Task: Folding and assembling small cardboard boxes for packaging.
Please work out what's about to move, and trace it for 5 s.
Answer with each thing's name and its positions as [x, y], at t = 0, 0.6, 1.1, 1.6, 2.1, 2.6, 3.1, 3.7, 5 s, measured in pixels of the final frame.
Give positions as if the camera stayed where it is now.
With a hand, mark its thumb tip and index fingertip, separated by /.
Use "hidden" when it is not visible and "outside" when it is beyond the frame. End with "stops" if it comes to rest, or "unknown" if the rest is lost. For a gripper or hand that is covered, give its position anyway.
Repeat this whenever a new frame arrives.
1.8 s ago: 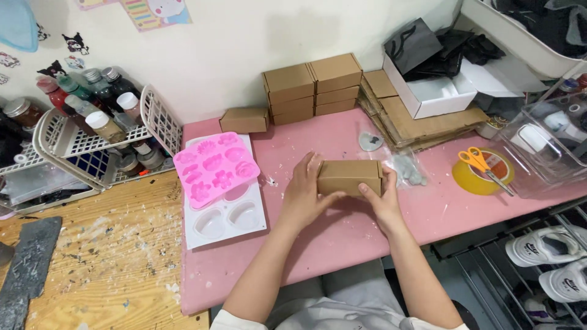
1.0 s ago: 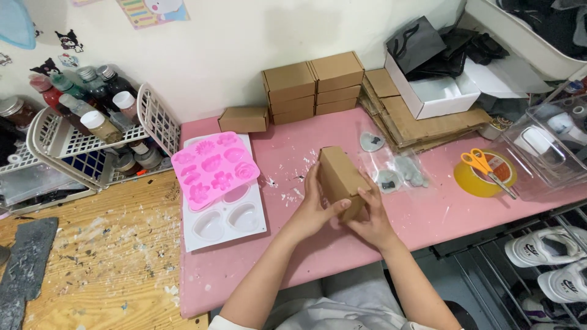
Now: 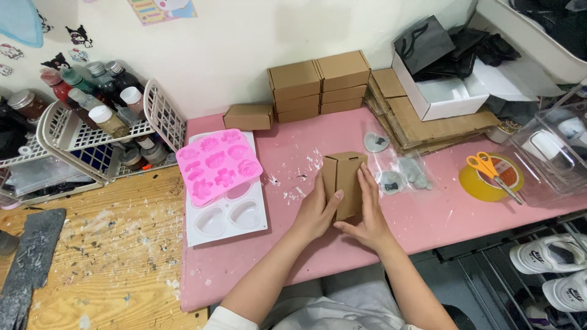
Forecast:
brown cardboard box: [344, 184] [348, 189] [352, 189] [354, 193] [353, 186] [339, 191] [319, 190] [321, 189] [332, 182]
clear bag of small gray pieces: [420, 180] [420, 180] [420, 180] [420, 180] [420, 180] [420, 180] [420, 180] [418, 180] [353, 176]
left hand: [339, 190]/[326, 164] [337, 194]/[324, 170] [329, 193]/[327, 174] [335, 200]/[331, 204] [323, 190]/[323, 179] [307, 184]/[307, 174] [301, 178]/[301, 166] [304, 179]/[290, 152] [312, 174]/[310, 169]
right hand: [331, 226]/[360, 169] [339, 208]/[365, 170] [339, 209]/[369, 167] [349, 209]/[381, 163] [357, 200]/[380, 171] [359, 203]/[384, 168] [345, 200]/[348, 191] [410, 187]/[433, 168] [359, 181]/[364, 176]

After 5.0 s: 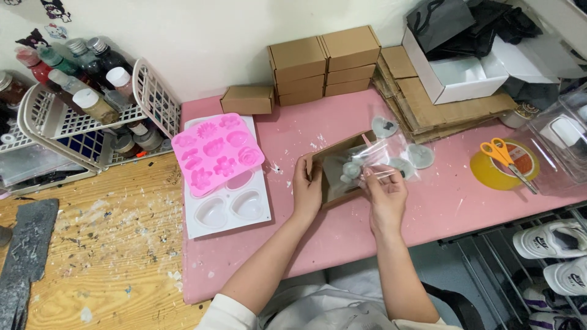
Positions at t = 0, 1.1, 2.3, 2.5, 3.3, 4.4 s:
brown cardboard box: [339, 171] [325, 163] [332, 164] stops
clear bag of small gray pieces: [365, 167] [362, 200] [362, 200] [362, 200] [362, 200] [332, 171]
bagged plain gray heart: [420, 156] [409, 157] [371, 159] [343, 166] [330, 173] hidden
left hand: [318, 163]/[316, 157] [303, 156]/[300, 147] [308, 155]/[307, 149] [307, 154]/[308, 150] [307, 168]/[303, 149] [304, 160]/[305, 150]
right hand: [369, 172]/[375, 165] [420, 152]/[422, 146] [389, 168]/[395, 158] [358, 168]/[362, 160] [384, 193]/[406, 176] [350, 170]/[354, 165]

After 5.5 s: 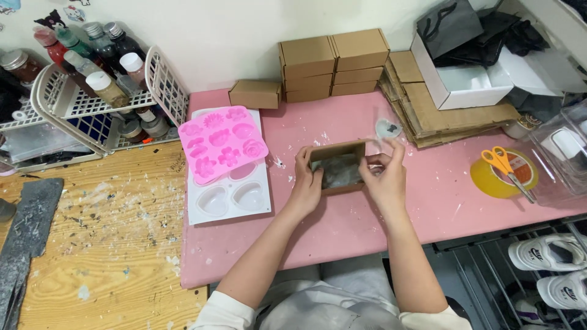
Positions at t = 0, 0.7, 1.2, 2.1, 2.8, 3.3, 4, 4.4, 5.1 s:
brown cardboard box: [338, 169] [350, 186] [351, 188] [348, 200] [338, 186] stops
clear bag of small gray pieces: [338, 171] [347, 193] [351, 194] hidden hidden hidden hidden hidden hidden
left hand: [318, 170]/[312, 147] [317, 194]/[325, 168] [329, 191]/[320, 167] [335, 232]/[334, 192] [335, 215]/[319, 178] [332, 217]/[316, 178] [333, 218]/[317, 179] [334, 217]/[316, 180] [325, 209]/[323, 189]
right hand: [363, 161]/[384, 139] [373, 181]/[371, 163] [376, 182]/[370, 164] [377, 199]/[380, 184] [368, 178]/[377, 154] [330, 217]/[336, 209] [333, 213]/[339, 210] [361, 205]/[364, 192] [359, 193]/[357, 170]

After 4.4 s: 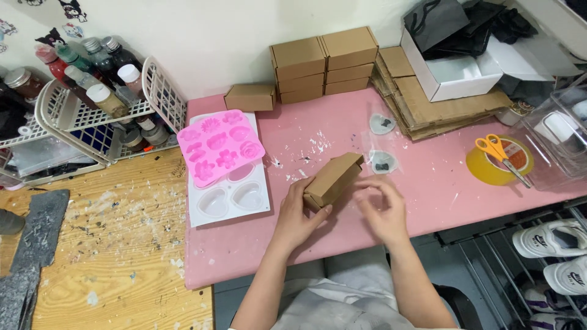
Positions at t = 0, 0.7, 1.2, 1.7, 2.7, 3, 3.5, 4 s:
brown cardboard box: [332, 181] [332, 178] [337, 185] [337, 138] [322, 133] [319, 135] [331, 84] [298, 32]
left hand: [331, 210]/[311, 175] [322, 203]/[319, 183] [319, 209]/[328, 190] [321, 169]/[300, 113] [303, 144]/[292, 127] [302, 145]/[293, 130] [304, 145]/[307, 136] [310, 115]/[295, 93]
right hand: [357, 197]/[359, 185] [354, 186]/[351, 163] [362, 180]/[366, 171] [352, 162]/[354, 109] [338, 158]/[352, 104] [341, 140]/[342, 121] [351, 94]/[353, 94] [318, 19]/[323, 32]

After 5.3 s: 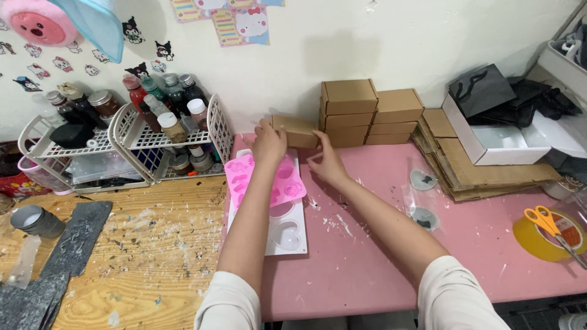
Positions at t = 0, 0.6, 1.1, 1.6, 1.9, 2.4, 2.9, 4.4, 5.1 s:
brown cardboard box: [295, 132] [380, 206] [394, 191] [379, 193] [378, 191] [379, 197] [386, 196] [378, 189] [372, 201]
left hand: [282, 127]/[264, 120] [371, 216]/[349, 197] [370, 207]/[360, 179] [361, 195]/[336, 167] [361, 195]/[355, 178] [363, 198]/[357, 179] [360, 197]/[353, 181] [344, 187]/[349, 185] [340, 185]/[341, 180]
right hand: [308, 161]/[315, 131] [392, 214]/[396, 189] [396, 218]/[413, 179] [407, 204]/[405, 176] [394, 214]/[399, 186] [384, 223]/[393, 203] [391, 218]/[395, 200] [396, 206]/[402, 195] [404, 194]/[397, 192]

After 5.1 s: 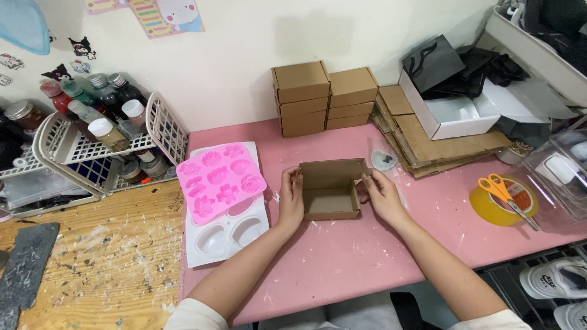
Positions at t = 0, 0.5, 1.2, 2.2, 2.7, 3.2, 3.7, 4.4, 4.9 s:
brown cardboard box: [330, 190] [327, 182] [324, 180] [321, 177] [317, 171] [326, 174] [326, 179] [321, 179] [314, 175]
bagged gray heart with black bow: [383, 159] [383, 159] [383, 159] [368, 170] [377, 155] [330, 174] [322, 188] [312, 189] [312, 189]
bagged gray heart with black bow: [391, 200] [391, 200] [391, 200] [391, 200] [391, 200] [391, 200] [391, 200] [391, 199] [391, 212]
left hand: [299, 176]/[301, 171] [304, 175]/[305, 170] [299, 172]/[301, 172] [297, 173]/[299, 171] [292, 174]/[293, 166] [301, 177]/[303, 169] [307, 179]/[308, 172] [296, 181]/[297, 171] [290, 177]/[289, 169]
right hand: [364, 177]/[357, 176] [373, 176]/[370, 164] [374, 192]/[397, 166] [360, 179]/[379, 142] [387, 148]/[390, 143] [348, 169]/[354, 171] [334, 180]/[342, 179] [368, 169]/[376, 169] [373, 193]/[378, 189]

